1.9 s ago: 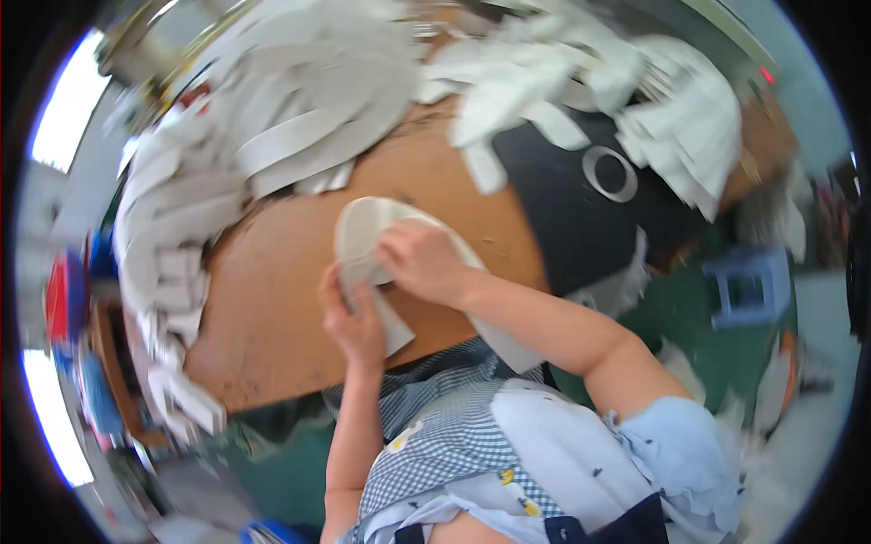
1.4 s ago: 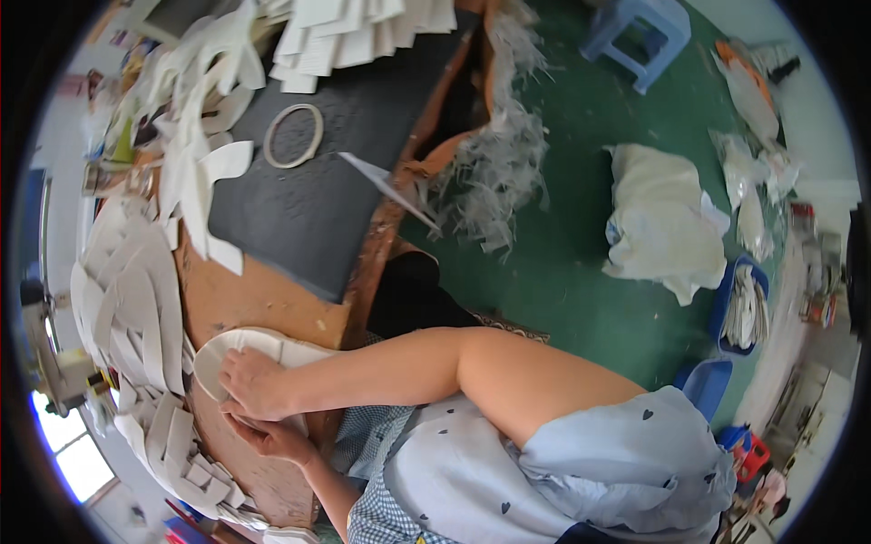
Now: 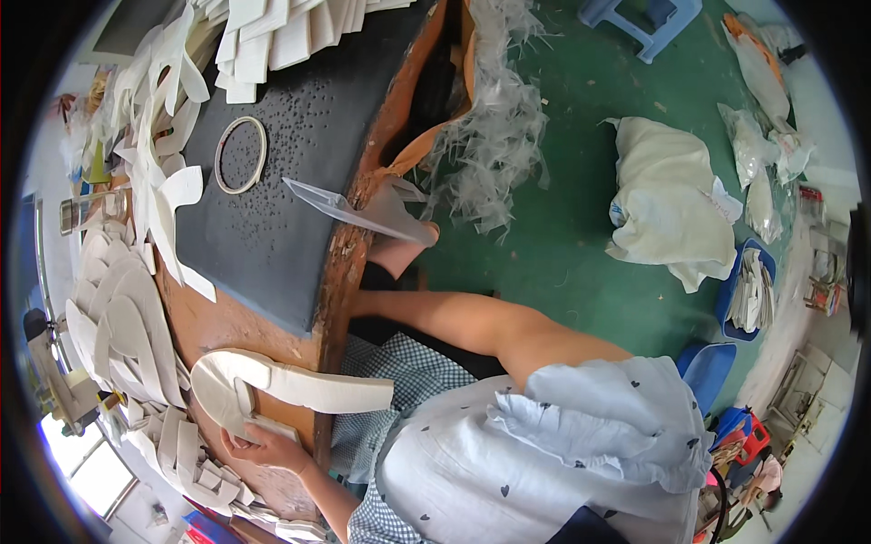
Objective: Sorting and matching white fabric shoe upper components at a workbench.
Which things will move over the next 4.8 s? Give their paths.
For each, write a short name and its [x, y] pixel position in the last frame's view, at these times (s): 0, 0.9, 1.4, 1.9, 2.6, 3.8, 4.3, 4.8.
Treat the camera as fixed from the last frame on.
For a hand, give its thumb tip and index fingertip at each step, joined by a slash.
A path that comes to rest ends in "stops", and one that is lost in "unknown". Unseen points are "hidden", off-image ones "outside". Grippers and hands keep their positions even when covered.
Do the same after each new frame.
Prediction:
long white U-shaped shoe upper: [261, 374] [252, 365] [247, 355] [246, 379] [186, 426] [198, 432] stops
short white fabric toe lining: [225, 381] [219, 380] [226, 378] [219, 367] [167, 426] [192, 433] [191, 433] [189, 412]
left hand: [243, 428]/[224, 431] [247, 425]/[225, 428] [257, 414]/[236, 414] [259, 422]/[247, 398] [213, 448]/[187, 433] [226, 456]/[205, 441] [230, 452]/[208, 442] [215, 455]/[217, 436]
right hand: [338, 282]/[336, 273] [352, 276]/[350, 269] [346, 369]/[359, 372] [210, 361]/[223, 352] [182, 443]/[186, 432] [201, 442]/[206, 440] [192, 440]/[198, 437] [217, 451]/[221, 452]

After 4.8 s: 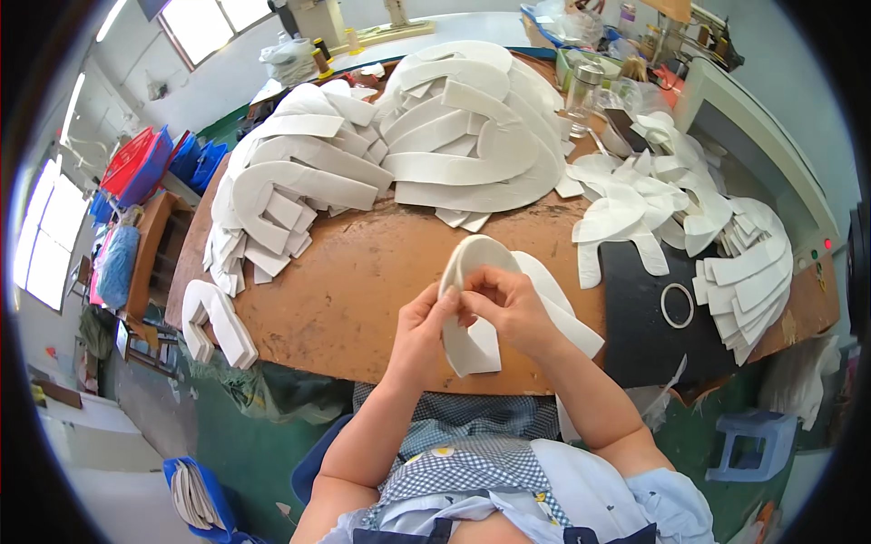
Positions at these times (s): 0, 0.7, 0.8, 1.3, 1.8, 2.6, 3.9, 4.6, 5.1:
long white U-shaped shoe upper: [467, 265] [294, 183] stops
long white U-shaped shoe upper: [483, 340] [483, 340] [483, 340] [483, 340] [483, 340] [483, 340] [483, 340] [483, 340] [545, 305]
short white fabric toe lining: [524, 275] [697, 310] [657, 310] [520, 302] [516, 292] [508, 287] [508, 291] [477, 276] [503, 280]
left hand: [453, 290]/[469, 290] [268, 196]/[240, 182] [377, 252]/[354, 195] [499, 307]/[504, 300] [488, 293]/[477, 303] [477, 318]/[467, 326] [532, 328]/[554, 297] [485, 287]/[479, 264] [491, 309]/[486, 290]
right hand: [464, 296]/[459, 299] [719, 305]/[712, 281] [666, 309]/[655, 289] [555, 293]/[557, 294] [546, 282]/[551, 289] [541, 279]/[552, 284] [572, 322]/[579, 308] [498, 321]/[530, 275] [507, 321]/[516, 310]

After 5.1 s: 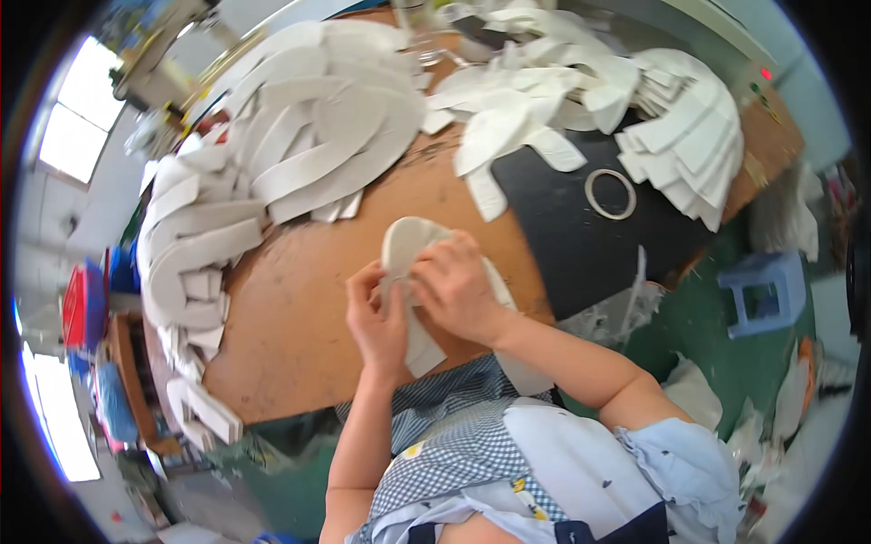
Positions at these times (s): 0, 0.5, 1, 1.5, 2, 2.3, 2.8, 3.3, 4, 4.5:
long white U-shaped shoe upper: [435, 265] [481, 276] [479, 278] [443, 275] [375, 284] [351, 292] [364, 298] stops
short white fabric toe lining: [415, 242] [426, 263] [425, 268] [436, 264] [434, 240] [427, 180] [370, 230] stops
short white fabric toe lining: hidden hidden hidden hidden [318, 267] [302, 281] stops
left hand: [397, 288]/[381, 272] [384, 302]/[383, 286] [383, 291]/[383, 283] [395, 292]/[394, 283] [288, 292]/[284, 284] [274, 306]/[267, 303] [288, 314]/[280, 309] stops
right hand: [416, 293]/[420, 278] [390, 282]/[403, 285] [403, 287]/[404, 292] [422, 288]/[420, 300] [489, 235]/[482, 247] [443, 222]/[441, 227] [608, 261]/[640, 230] [643, 278]/[644, 278] stops

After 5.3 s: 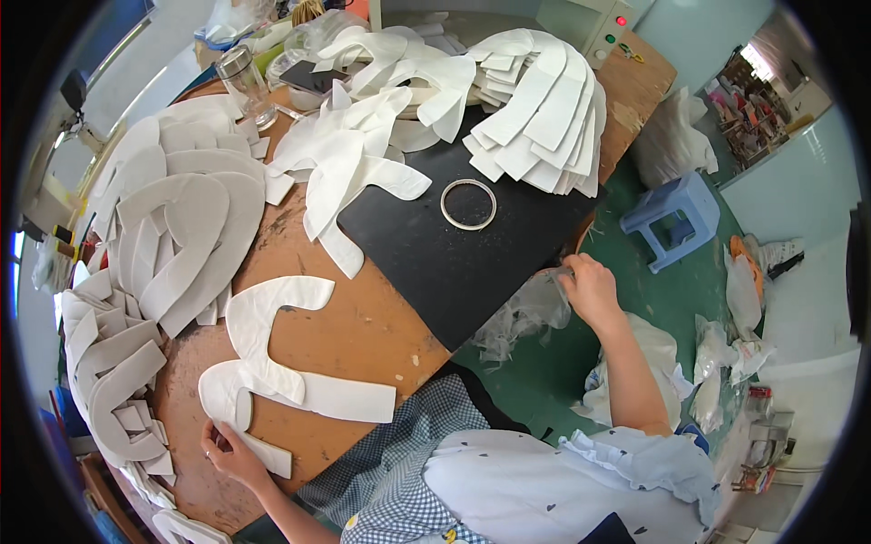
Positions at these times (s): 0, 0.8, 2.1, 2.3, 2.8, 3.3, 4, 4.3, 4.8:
long white U-shaped shoe upper: [265, 388] [262, 384] [295, 372] [297, 370] [287, 377] [287, 379] [294, 372] [291, 376] [301, 390]
short white fabric toe lining: [253, 324] [253, 324] [285, 315] [290, 303] [262, 250] [279, 307] stops
short white fabric toe lining: [222, 390] [220, 387] [267, 375] [271, 373] [261, 385] [280, 367] [293, 355] [291, 359] [311, 375]
left hand: [220, 425]/[212, 420] [217, 427]/[206, 422] [260, 409]/[252, 410] [262, 406]/[247, 410] [255, 417]/[240, 415] [284, 406]/[262, 396] [300, 404]/[285, 382] [290, 407]/[277, 393] [286, 400]/[284, 395]
right hand: [566, 284]/[570, 266] [551, 291]/[558, 297] [323, 352]/[307, 334] [338, 327]/[319, 314] [385, 273]/[361, 285] [306, 373]/[310, 361] [303, 393]/[305, 393] [303, 395]/[306, 396] [328, 371]/[323, 370]

